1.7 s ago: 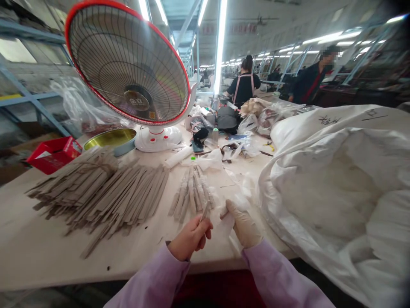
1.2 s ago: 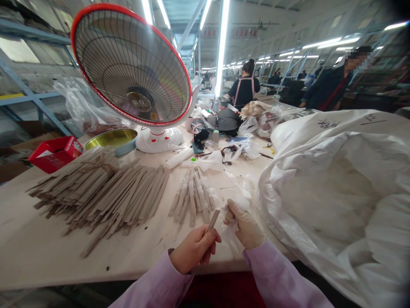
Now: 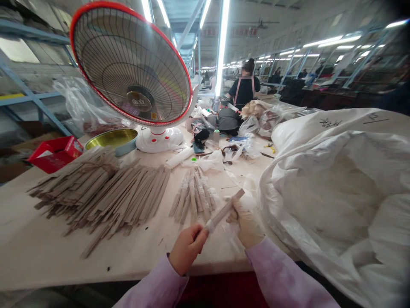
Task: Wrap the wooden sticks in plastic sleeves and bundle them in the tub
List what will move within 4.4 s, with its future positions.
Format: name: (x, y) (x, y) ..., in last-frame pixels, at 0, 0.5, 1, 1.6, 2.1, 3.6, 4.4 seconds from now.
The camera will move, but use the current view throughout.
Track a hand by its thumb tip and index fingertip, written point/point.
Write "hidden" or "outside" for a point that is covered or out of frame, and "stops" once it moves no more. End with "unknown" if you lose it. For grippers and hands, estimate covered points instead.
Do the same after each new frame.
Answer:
flat wooden stick: (219, 216) (193, 195) hidden hidden hidden hidden hidden
flat wooden stick: hidden hidden hidden hidden hidden (221, 206) (212, 233)
bunch of clear plastic sleeves: (241, 214) (253, 220) (246, 223) (234, 222) (237, 214) (236, 215) (244, 218)
left hand: (208, 231)/(204, 243) (203, 207)/(202, 204) (224, 231)/(232, 227) (172, 202)/(175, 195) unknown
right hand: (228, 205)/(228, 223) (246, 210)/(244, 204) (240, 226)/(238, 236) (224, 219)/(230, 226) (224, 210)/(230, 217) (221, 214)/(218, 210) (237, 202)/(237, 207)

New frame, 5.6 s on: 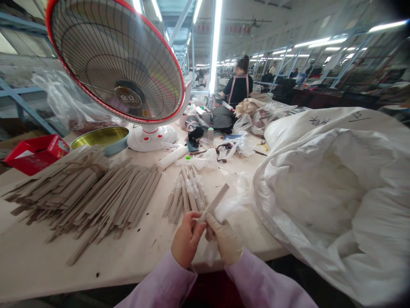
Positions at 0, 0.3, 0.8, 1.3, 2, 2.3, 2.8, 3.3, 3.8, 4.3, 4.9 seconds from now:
flat wooden stick: (211, 208) (208, 211) (191, 195) hidden hidden hidden hidden hidden hidden hidden hidden
handful of flat wooden sticks: hidden hidden hidden hidden (147, 183) (147, 182) (158, 190) (172, 201) (192, 217) (185, 221) (187, 209)
bunch of clear plastic sleeves: (224, 217) (222, 215) (228, 210) (225, 214) (224, 210) (232, 206) (231, 201) (224, 203) (226, 204) (240, 198) (220, 208)
left hand: (200, 224)/(198, 221) (199, 225)/(197, 222) (190, 205)/(190, 199) (212, 217)/(209, 221) (150, 194)/(146, 193) (142, 195)/(141, 194) unknown
right hand: (216, 208)/(221, 226) (218, 205)/(221, 220) (219, 202)/(217, 203) (222, 201)/(217, 201) (215, 207)/(219, 214) (223, 200)/(226, 206) (222, 197)/(225, 201) (217, 191)/(220, 200) (210, 205)/(212, 212) (220, 201)/(218, 212) (215, 201)/(212, 210)

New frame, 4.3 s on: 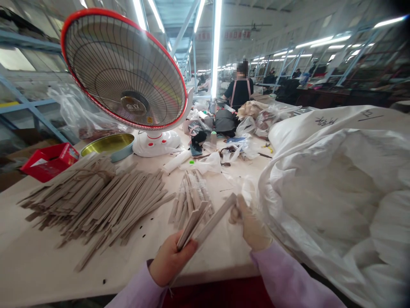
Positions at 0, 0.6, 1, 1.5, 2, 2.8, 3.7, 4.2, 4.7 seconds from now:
handful of flat wooden sticks: (190, 228) (191, 215) (187, 196) (209, 212) (204, 224) (210, 207) (222, 217) (223, 214) (211, 218)
bunch of clear plastic sleeves: (245, 204) (225, 214) (229, 217) (233, 211) (231, 213) (230, 214) (259, 196) (247, 202) (234, 209)
left hand: (200, 241)/(192, 251) (197, 221)/(196, 229) (197, 206)/(196, 213) (215, 225)/(212, 229) (217, 226)/(214, 228) (216, 222)/(213, 225) (220, 232)/(218, 230) unknown
right hand: (225, 207)/(223, 218) (219, 207)/(217, 216) (227, 204)/(222, 203) (223, 209)/(222, 210) (220, 213)/(226, 223) (220, 215)/(222, 227) (250, 191)/(249, 199) (228, 205)/(232, 218) (227, 206)/(230, 223)

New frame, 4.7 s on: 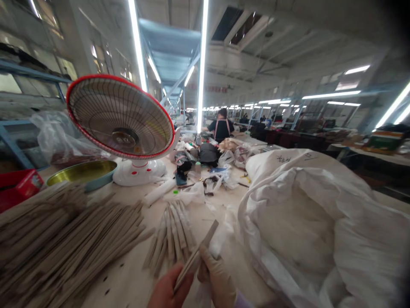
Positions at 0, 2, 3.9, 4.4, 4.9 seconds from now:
handful of flat wooden sticks: (193, 259) (190, 256) (200, 264) (188, 259) (198, 244)
bunch of clear plastic sleeves: (217, 246) (236, 235) (220, 264) (230, 257) (220, 257)
left hand: (191, 276)/(191, 285) (187, 266)/(193, 275) unknown
right hand: (209, 244)/(213, 264) (223, 234)/(222, 245) (206, 251)/(208, 264) (223, 245)/(215, 245) (223, 237)/(216, 234)

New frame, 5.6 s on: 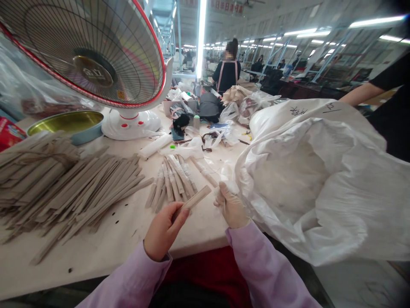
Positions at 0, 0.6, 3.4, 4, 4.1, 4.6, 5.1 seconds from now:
handful of flat wooden sticks: (193, 201) (197, 199) (208, 204) hidden hidden hidden hidden
bunch of clear plastic sleeves: (225, 187) (226, 184) (233, 197) (216, 197) (212, 199) (252, 204) (253, 193)
left hand: (187, 211)/(187, 212) (193, 210)/(192, 208) (193, 227)/(192, 239) (187, 193)/(187, 190) (198, 203)/(197, 199) (215, 212)/(214, 212) (204, 193)/(200, 190)
right hand: (220, 183)/(221, 191) (229, 178)/(227, 189) (215, 188)/(210, 200) (214, 187)/(207, 184) (211, 188)/(205, 184) (260, 190)/(258, 185) (257, 183)/(246, 180)

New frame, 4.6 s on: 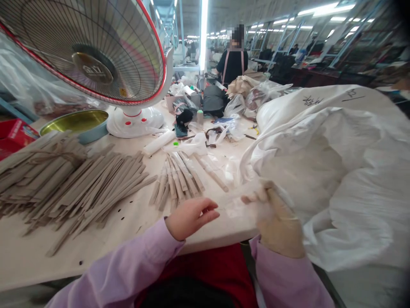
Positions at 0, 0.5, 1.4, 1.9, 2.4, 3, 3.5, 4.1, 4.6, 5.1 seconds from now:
bunch of clear plastic sleeves: (256, 205) (258, 192) (232, 211) (230, 223) (223, 216) (235, 208) (214, 210) (236, 198) (229, 218) (219, 196)
left hand: (217, 212)/(217, 211) (207, 190)/(203, 187) (216, 180)/(220, 181) (227, 182)/(225, 178) (233, 178)/(230, 177) (209, 174)/(211, 178) (210, 190)/(207, 196) (232, 175)/(233, 177) (209, 160)/(211, 163) (200, 184)/(196, 185)
right hand: (265, 190)/(264, 184) (262, 181)/(250, 178) (236, 190)/(231, 190) (224, 201)/(220, 197) (215, 213)/(212, 207) (232, 187)/(230, 191) (206, 199)/(209, 201) (234, 201)/(231, 195) (223, 195)/(223, 198) (196, 206)/(198, 196)

